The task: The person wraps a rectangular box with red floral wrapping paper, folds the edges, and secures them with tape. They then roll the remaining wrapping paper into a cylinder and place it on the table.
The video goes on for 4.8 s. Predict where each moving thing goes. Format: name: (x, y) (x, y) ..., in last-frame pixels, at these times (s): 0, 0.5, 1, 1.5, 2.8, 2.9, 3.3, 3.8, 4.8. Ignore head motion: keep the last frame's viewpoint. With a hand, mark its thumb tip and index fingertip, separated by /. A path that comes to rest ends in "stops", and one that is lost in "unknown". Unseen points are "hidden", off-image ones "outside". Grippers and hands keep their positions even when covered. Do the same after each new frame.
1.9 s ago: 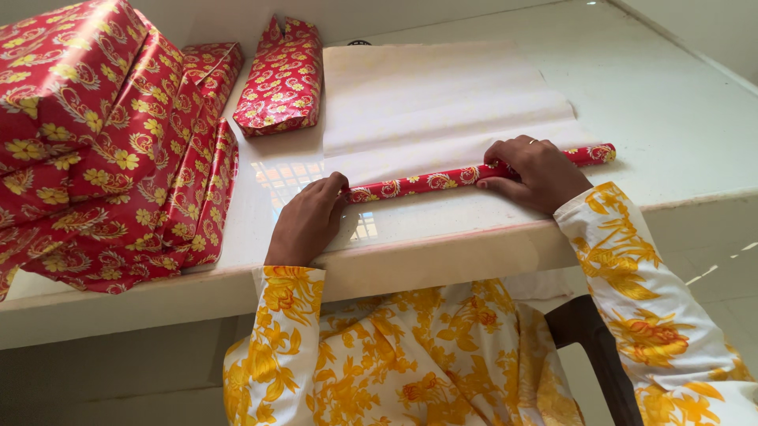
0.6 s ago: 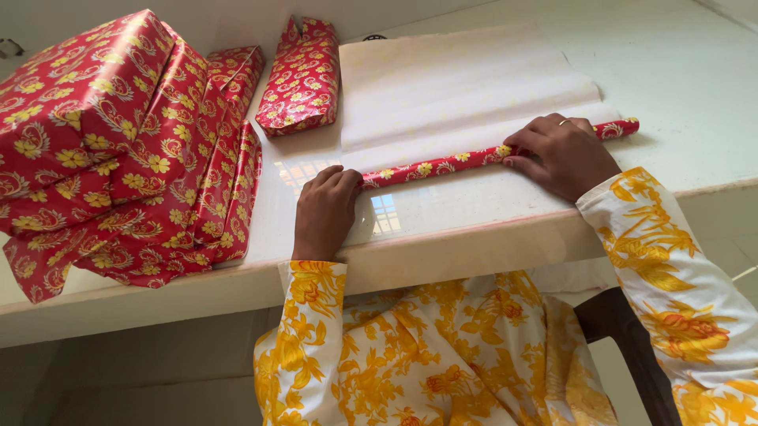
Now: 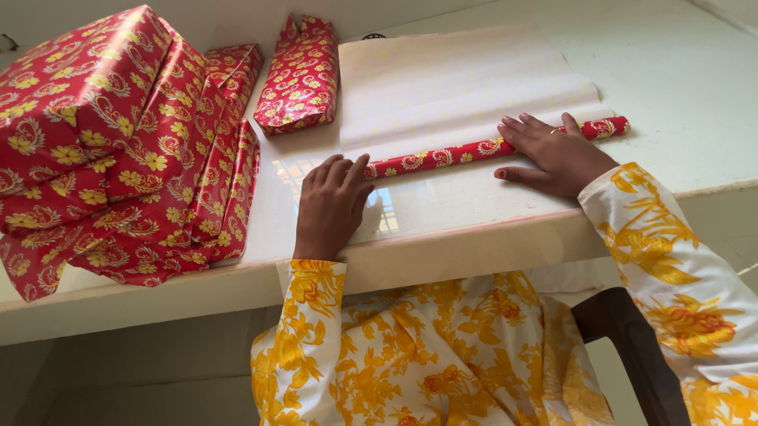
red floral wrapping paper roll: (486, 149) (472, 142) (471, 129) (469, 120) (491, 183) (492, 183) (488, 170) (480, 143) (471, 133)
left hand: (372, 188)/(364, 157) (448, 192)/(428, 145) (453, 164)/(422, 120) (442, 130)/(416, 100) (444, 206)/(447, 195) (447, 208)/(445, 195) (471, 199)/(440, 160) (452, 146)/(439, 112) (447, 121)/(429, 88)
right hand: (500, 178)/(502, 129) (492, 161)/(498, 114) (483, 123)/(485, 86) (473, 98)/(475, 59) (519, 200)/(509, 164) (519, 206)/(508, 163) (505, 170)/(495, 130) (479, 118)/(477, 89) (476, 142)/(463, 120)

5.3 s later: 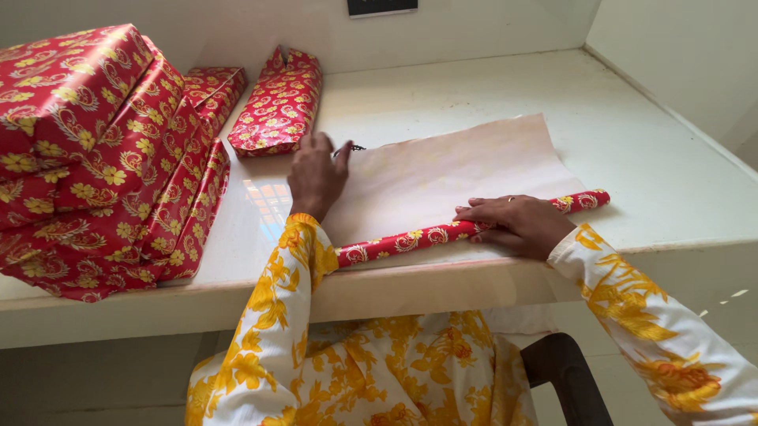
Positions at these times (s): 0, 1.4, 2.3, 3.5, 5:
red floral wrapping paper roll: (459, 230) (464, 230) (461, 218) (447, 187) (429, 163)
black hair claw clip: (348, 149) (333, 116) stops
left hand: (350, 143)/(331, 150) (428, 275)/(409, 244) (437, 284)/(400, 216) (405, 180)/(391, 150) (394, 173)/(394, 167)
right hand: (478, 239)/(459, 214) (478, 241)/(459, 214) (465, 208)/(451, 184) (439, 143)/(444, 112) (431, 154)/(430, 128)

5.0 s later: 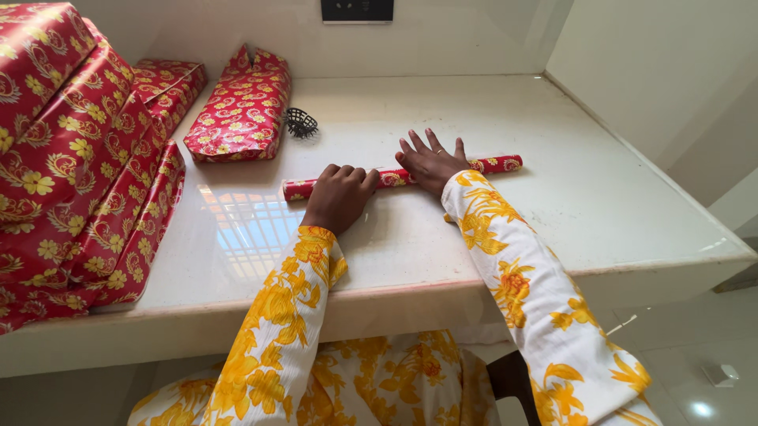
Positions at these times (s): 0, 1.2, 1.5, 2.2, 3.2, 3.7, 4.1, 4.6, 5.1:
red floral wrapping paper roll: (403, 178) (405, 163) (404, 159) (402, 156) (450, 133) (446, 138) (433, 139) stops
left hand: (367, 186)/(367, 180) (387, 174)/(366, 151) (373, 171)/(367, 150) (371, 163)/(360, 152) (355, 144)/(334, 92) (338, 152)/(336, 92) (326, 139)/(299, 110) (314, 136)/(304, 122) (299, 124)/(304, 120)
right hand: (404, 168)/(403, 141) (432, 170)/(438, 140) (433, 166)/(438, 138) (434, 173)/(442, 138) (493, 157)/(495, 140) (491, 156)/(488, 145) (498, 148)/(496, 141) stops

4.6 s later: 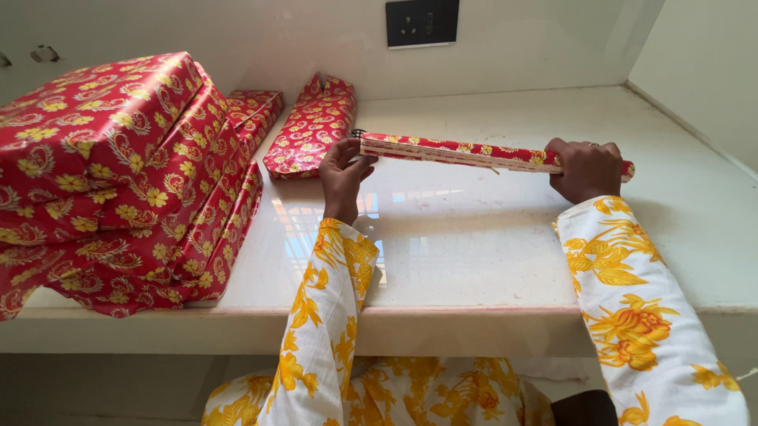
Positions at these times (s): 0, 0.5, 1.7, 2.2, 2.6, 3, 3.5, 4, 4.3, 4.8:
red floral wrapping paper roll: (488, 155) (489, 155) (491, 157) (487, 160) (483, 160) (478, 152) (430, 148) (433, 155) (445, 136) (454, 126)
small sliver of wrapping paper: hidden hidden hidden hidden hidden hidden (440, 168) (439, 177) (441, 183) (415, 207)
left hand: (370, 154)/(361, 142) (357, 144)/(362, 140) (363, 151)/(365, 140) (356, 140)/(358, 149) (360, 145)/(363, 148) (337, 141)/(338, 147) (439, 185)/(435, 178) (438, 177)/(440, 173) (443, 185)/(439, 185) (406, 160)/(385, 150)
right hand: (556, 163)/(554, 157) (555, 163)/(553, 156) (553, 164)/(551, 157) (552, 165)/(545, 157) (548, 167)/(541, 160) (542, 166)/(540, 159) (490, 169)/(500, 163) (493, 168)/(500, 162) (504, 162)/(514, 155) (513, 159)/(523, 153)

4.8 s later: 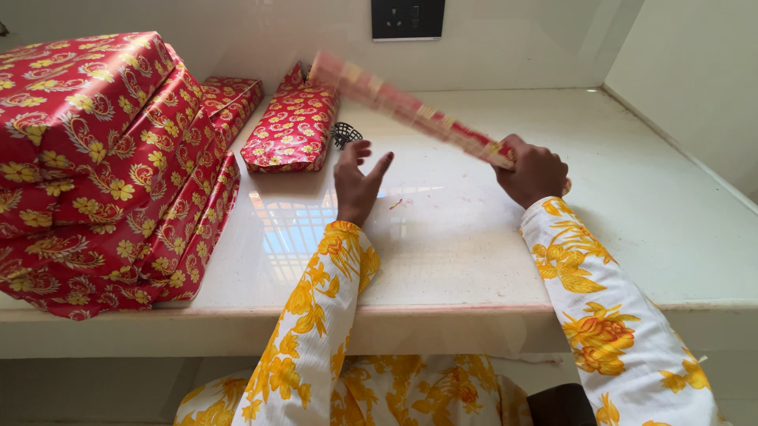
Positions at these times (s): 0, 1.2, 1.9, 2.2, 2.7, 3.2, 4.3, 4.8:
red floral wrapping paper roll: (438, 123) (470, 180) (456, 198) (459, 210) (457, 203) (448, 211) (460, 189) (464, 200)
left hand: (389, 155)/(368, 145) (402, 197)/(382, 137) (414, 197)/(388, 178) (429, 217)/(407, 193) (434, 218)/(415, 182) (445, 227)/(416, 202) (426, 205)/(428, 172) (422, 214)/(401, 181)
right hand: (495, 158)/(505, 152) (507, 190)/(518, 175) (496, 176)/(515, 182) (491, 184)/(507, 188) (503, 154)/(519, 160) (486, 201)/(485, 191) (501, 203)/(495, 178) (492, 174)/(509, 156)

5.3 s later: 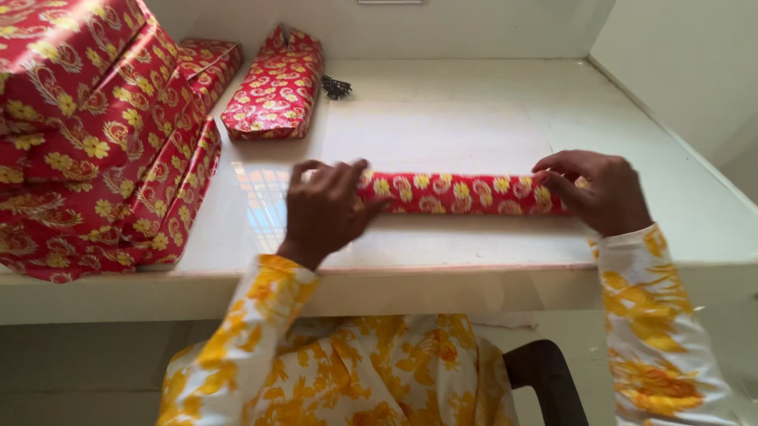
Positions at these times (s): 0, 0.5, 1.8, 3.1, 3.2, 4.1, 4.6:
red floral wrapping paper roll: (456, 193) (444, 184) (460, 185) (458, 200) (456, 201) (456, 220) (461, 236)
left hand: (392, 196)/(365, 162) (312, 154)/(307, 151) (348, 150)/(339, 150) (392, 203)/(387, 183) (390, 206)/(387, 180) (397, 224)/(390, 221) (389, 245)/(394, 237)
right hand: (536, 171)/(539, 167) (546, 172)/(550, 151) (528, 156)/(528, 156) (511, 198)/(502, 176) (511, 205)/(503, 172) (515, 234)/(511, 214) (513, 234)/(506, 218)

